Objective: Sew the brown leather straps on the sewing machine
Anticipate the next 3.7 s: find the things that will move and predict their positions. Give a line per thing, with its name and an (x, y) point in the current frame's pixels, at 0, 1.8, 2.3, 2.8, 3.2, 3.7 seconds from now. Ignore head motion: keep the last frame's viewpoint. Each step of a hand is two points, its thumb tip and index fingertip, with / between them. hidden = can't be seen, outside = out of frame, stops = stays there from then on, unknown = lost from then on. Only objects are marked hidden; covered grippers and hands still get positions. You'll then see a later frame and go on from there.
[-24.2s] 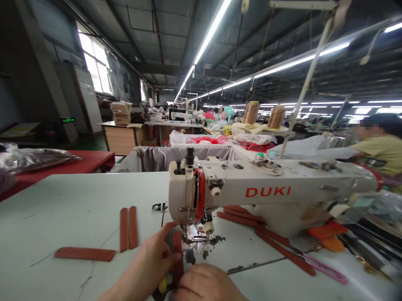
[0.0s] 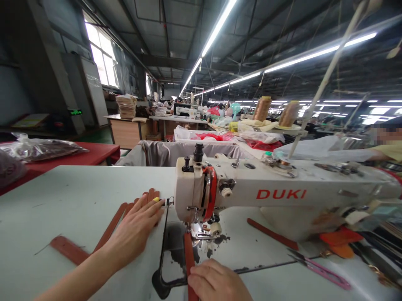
brown leather strap: (190, 261) hidden (134, 215) stops
brown leather strap: hidden hidden (180, 251) (188, 257) (188, 243) (189, 241)
yellow thread snips: (158, 201) hidden hidden hidden (182, 236) (183, 235)

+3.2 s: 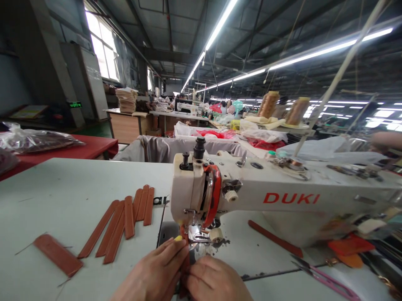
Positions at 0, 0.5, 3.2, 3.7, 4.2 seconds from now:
brown leather strap: (185, 247) (186, 244) hidden (132, 211) (132, 211)
brown leather strap: (275, 238) (268, 233) hidden (179, 246) (184, 251)
yellow thread snips: (178, 239) (180, 238) hidden (161, 228) (176, 241)
left hand: (176, 268)/(194, 254) (177, 270)/(193, 250) (179, 216)/(183, 216) (164, 252)/(169, 242) (170, 271)/(190, 256)
right hand: (187, 280)/(185, 291) (269, 230)/(254, 220) unknown

